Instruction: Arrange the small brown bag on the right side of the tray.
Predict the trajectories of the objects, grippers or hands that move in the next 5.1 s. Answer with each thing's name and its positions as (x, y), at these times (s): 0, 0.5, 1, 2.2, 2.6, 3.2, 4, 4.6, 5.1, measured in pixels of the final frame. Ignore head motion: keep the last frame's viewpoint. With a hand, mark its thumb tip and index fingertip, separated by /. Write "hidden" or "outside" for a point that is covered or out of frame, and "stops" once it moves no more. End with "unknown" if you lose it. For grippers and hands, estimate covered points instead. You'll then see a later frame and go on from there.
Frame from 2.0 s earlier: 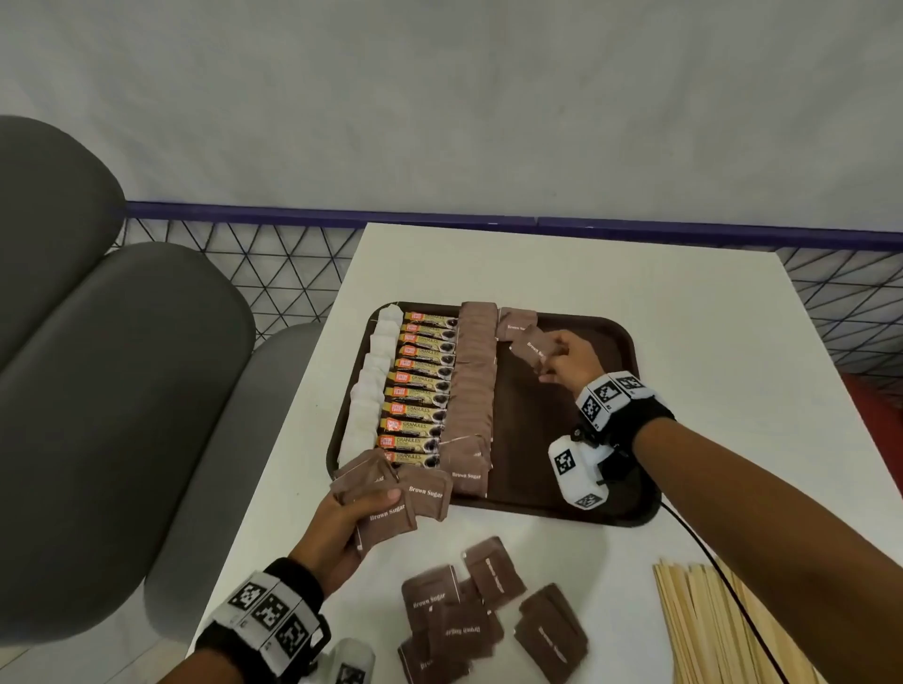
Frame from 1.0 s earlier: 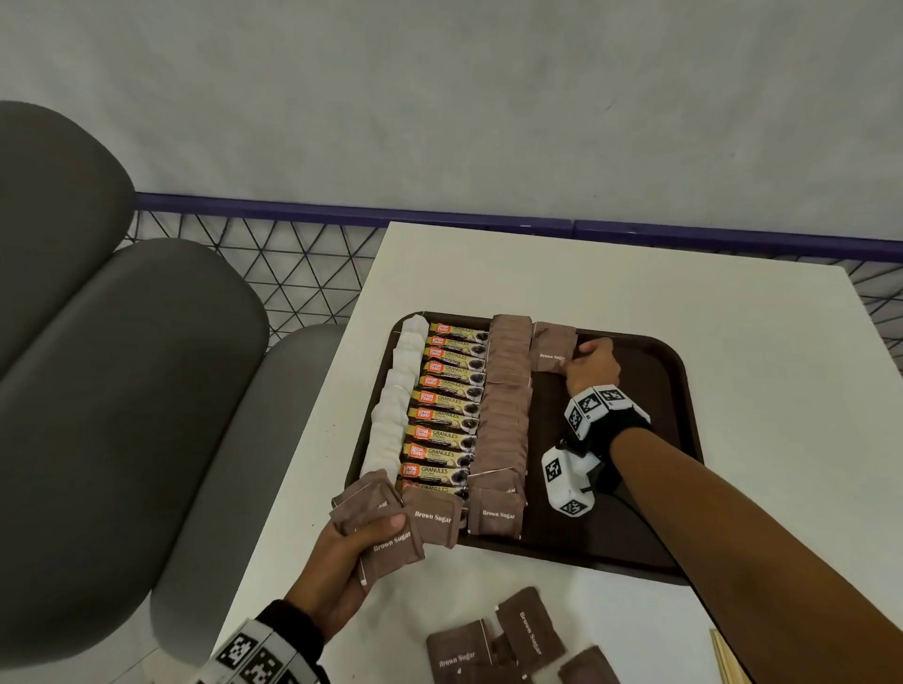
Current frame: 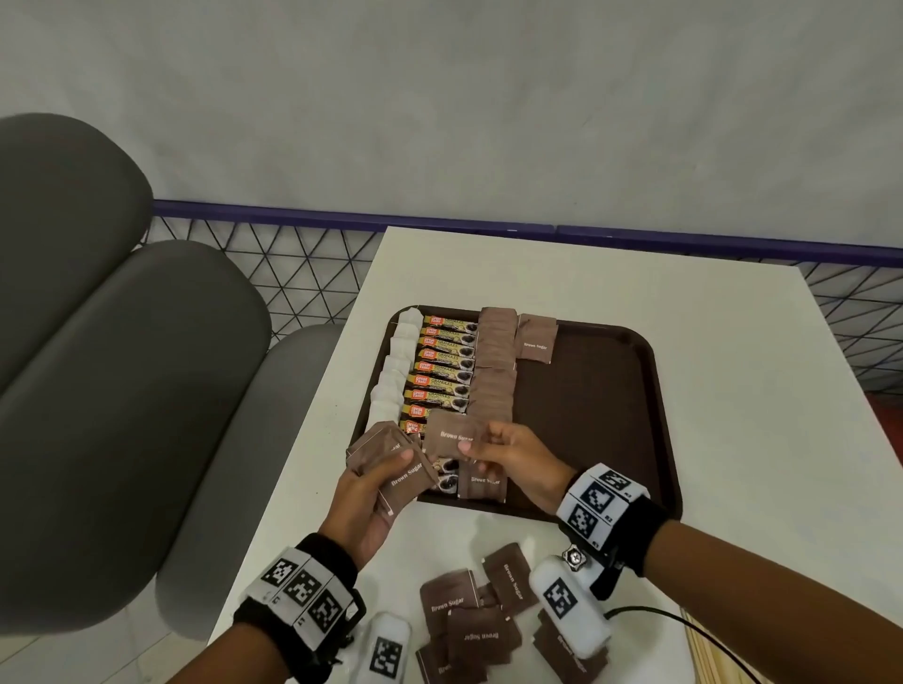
handful of brown sugar packets: (391, 465) (402, 465) (387, 453) (414, 451) (404, 448) (393, 435) (408, 441) (409, 441) (401, 433)
brown sugar packet: (451, 434) (546, 348) (535, 347) (540, 352) hidden hidden hidden hidden hidden
brown sugar packet: hidden (414, 474) (408, 451) (447, 437) (538, 367) (535, 357) (538, 357) (538, 357) hidden
brown sugar packet: hidden hidden hidden hidden hidden hidden (430, 434) (482, 385) (550, 370)
left hand: (412, 453)/(411, 426) (413, 462)/(423, 429) (404, 449)/(408, 424) (433, 433)/(442, 420) (420, 429)/(425, 412) (404, 442)/(413, 408) (431, 439)/(431, 409) (415, 434)/(431, 417) (400, 424)/(414, 404)
right hand: (458, 446)/(458, 443) (559, 364)/(560, 358) (546, 359)/(552, 355) (455, 440)/(462, 436) (546, 378)/(548, 377) (544, 363)/(548, 362) (480, 391)/(485, 395) (483, 392)/(494, 387) (558, 377)/(561, 370)

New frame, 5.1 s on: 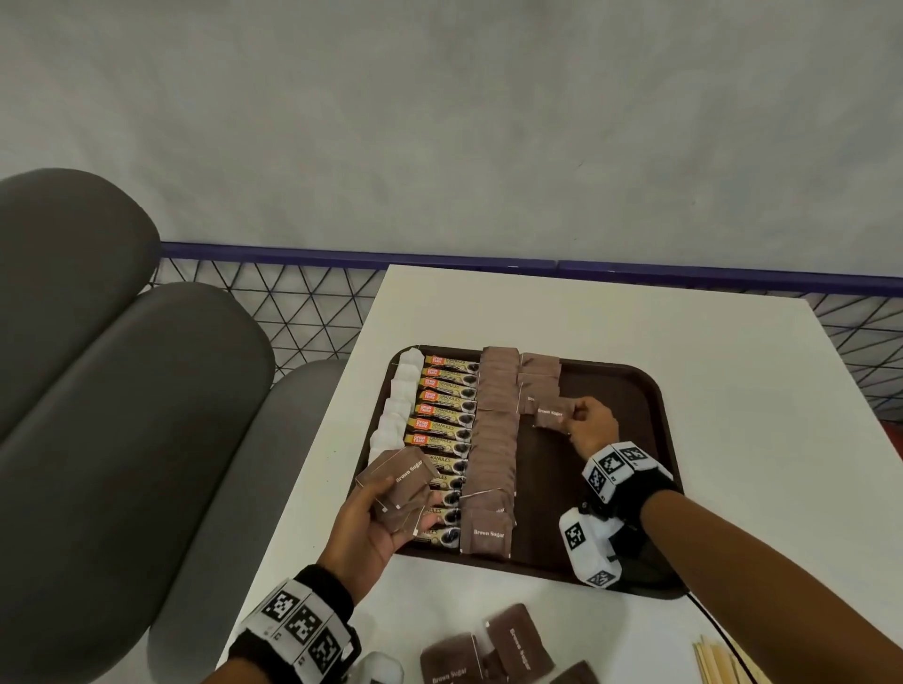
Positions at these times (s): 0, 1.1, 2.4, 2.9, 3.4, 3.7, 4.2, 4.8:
handful of brown sugar packets: (399, 487) (403, 494) (389, 494) (400, 493) (423, 506) (421, 509) (405, 502) (402, 492)
brown sugar packet: (406, 474) (433, 482) (538, 411) (534, 412) (540, 416) (540, 416) hidden hidden
brown sugar packet: hidden hidden (385, 478) (404, 474) (435, 486) (492, 447) (539, 429) (538, 421)
brown sugar packet: hidden hidden hidden hidden hidden (424, 507) (407, 492) (416, 479)
left hand: (398, 477)/(412, 455) (422, 492)/(419, 461) (391, 491)/(401, 465) (413, 497)/(410, 466) (447, 512)/(431, 471) (443, 515)/(429, 467) (412, 491)/(410, 463) (411, 498)/(405, 459)
right hand: (563, 420)/(565, 412) (494, 433)/(496, 429) (556, 414)/(558, 415) (543, 412)/(544, 407) (447, 476)/(441, 465) (506, 449)/(504, 438) (558, 432)/(562, 423) (553, 421)/(576, 400)

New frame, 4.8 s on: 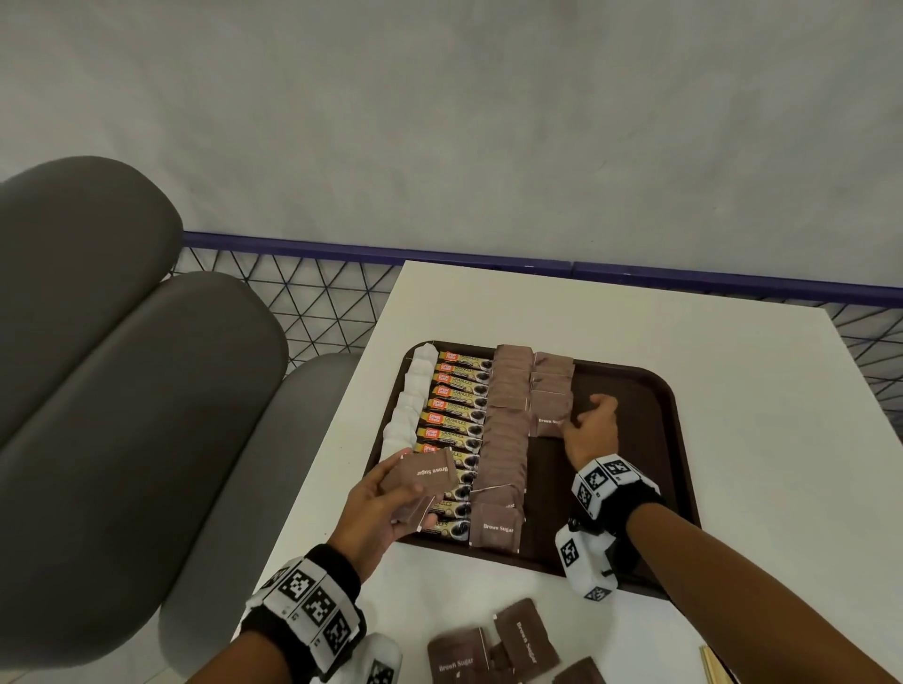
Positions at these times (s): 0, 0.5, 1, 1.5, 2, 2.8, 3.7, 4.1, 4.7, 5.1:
handful of brown sugar packets: (415, 484) (439, 500) (430, 511) (426, 499) (411, 491) (433, 499) hidden hidden hidden hidden
brown sugar packet: (430, 471) (460, 490) (537, 445) (561, 434) (551, 428) (554, 437) hidden hidden hidden hidden
brown sugar packet: hidden hidden hidden hidden hidden (445, 485) (562, 436) (550, 437) (550, 436) (557, 442)
brown sugar packet: hidden hidden hidden hidden hidden hidden (427, 509) (425, 500) (435, 490) (450, 490)
left hand: (424, 490)/(419, 452) (451, 505)/(444, 472) (435, 501)/(445, 478) (428, 491)/(438, 465) (417, 481)/(424, 460) (437, 486)/(439, 473) (427, 492)/(437, 474) (420, 485)/(426, 471) (428, 486)/(427, 467) (439, 485)/(437, 469)
right hand: (565, 420)/(589, 400) (490, 447)/(482, 438) (536, 433)/(544, 414) (568, 435)/(572, 426) (563, 429)/(566, 425) (488, 453)/(488, 457) (579, 451)/(574, 435) (571, 440)/(566, 434) (561, 425)/(578, 422) (481, 469)/(480, 457)

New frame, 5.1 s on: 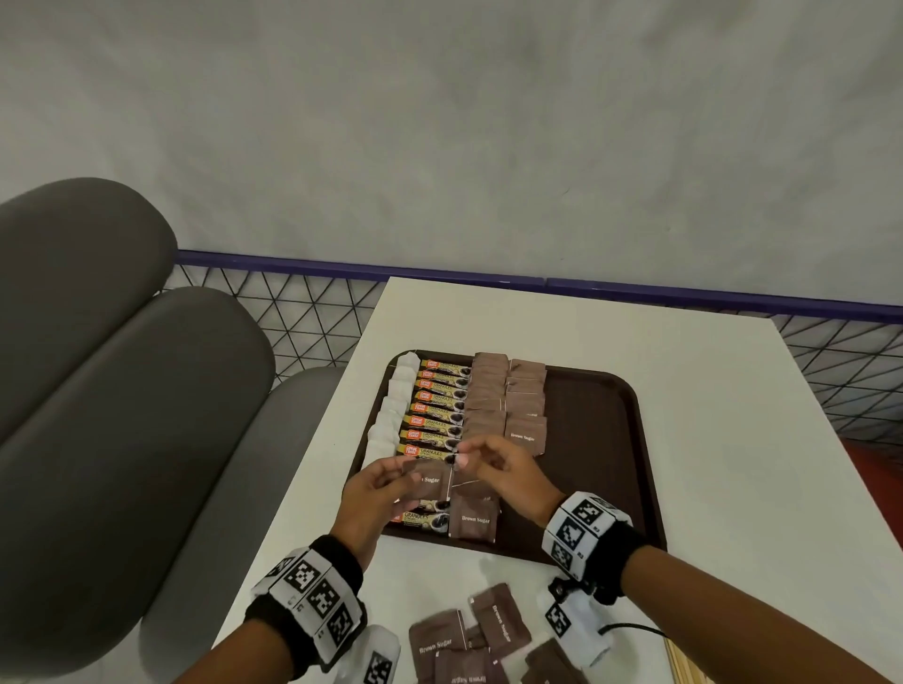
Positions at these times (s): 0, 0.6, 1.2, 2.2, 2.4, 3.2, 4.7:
pile of brown sugar packets: (466, 642) (466, 642) (466, 642) (461, 658) (465, 659) (458, 642) (478, 606)
brown sugar packet: (429, 479) (476, 452) (523, 444) stops
left hand: (419, 476)/(417, 462) (423, 481)/(421, 466) (417, 507)/(417, 492) outside/(428, 604) outside/(431, 605) outside/(431, 613) (422, 570)/(430, 556)
right hand: (457, 459)/(456, 449) (491, 461)/(493, 460) (533, 451)/(540, 451) outside/(545, 622) outside/(553, 654) outside/(478, 574) (459, 624)/(466, 586)

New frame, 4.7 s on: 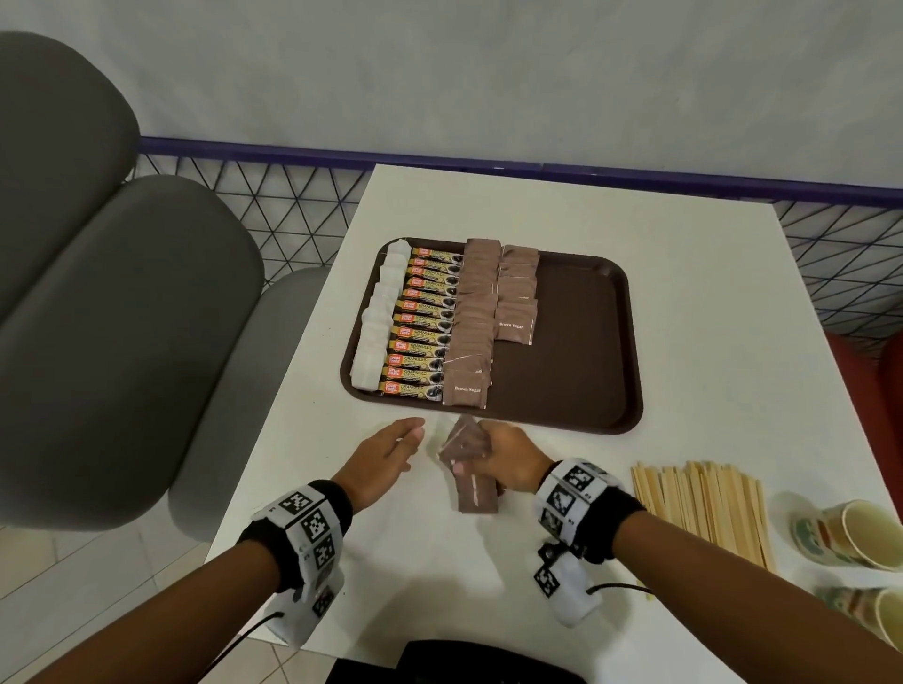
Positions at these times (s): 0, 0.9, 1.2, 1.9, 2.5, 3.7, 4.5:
pile of brown sugar packets: (470, 463) (458, 411) (443, 397) (424, 393) (396, 386) (398, 380) (395, 379)
brown sugar packet: hidden hidden (458, 403) (516, 346) (512, 336) (516, 324) hidden
brown sugar packet: hidden hidden hidden (442, 401) (418, 390) (464, 357) (511, 349)
left hand: (418, 426)/(425, 418) (450, 378)/(484, 387) (439, 379)/(461, 378) (439, 393)/(443, 372) (411, 395)/(416, 369) (409, 375)/(415, 358) (407, 385)/(412, 363)
right hand: (453, 468)/(459, 441) (452, 378)/(465, 370) (457, 396)/(480, 387) (524, 349)/(521, 339) (531, 340)/(525, 329) (472, 361)/(478, 349) (522, 349)/(529, 350)

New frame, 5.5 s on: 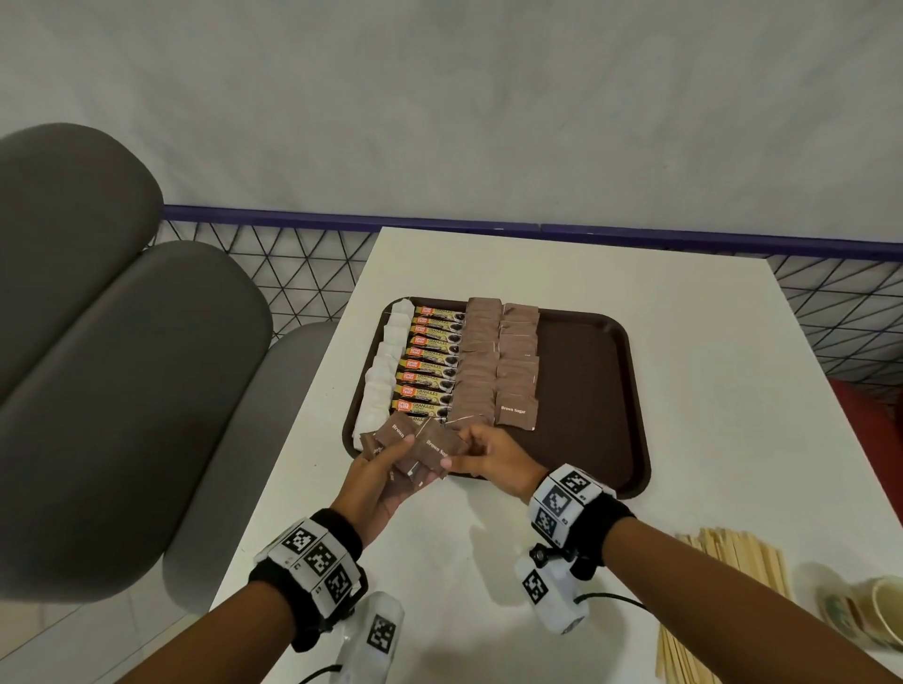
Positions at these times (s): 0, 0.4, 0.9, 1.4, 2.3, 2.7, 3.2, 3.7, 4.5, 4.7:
brown sugar packet: (439, 447) (515, 405) (516, 415) (515, 414) hidden hidden hidden hidden hidden hidden
brown sugar packet: hidden hidden (419, 434) (434, 434) (510, 413) (515, 428) (514, 426) (518, 425) hidden hidden
brown sugar packet: hidden hidden hidden hidden hidden (411, 439) (425, 437) (425, 434) (517, 439) (513, 437)
right hand: (442, 466)/(455, 453) (520, 416)/(531, 413) (520, 425)/(533, 419) (516, 404)/(533, 393) (520, 407)/(522, 403) (524, 421)/(528, 418) (515, 408)/(535, 399) (437, 440)/(441, 430) (527, 434)/(530, 430) (524, 432)/(531, 431)

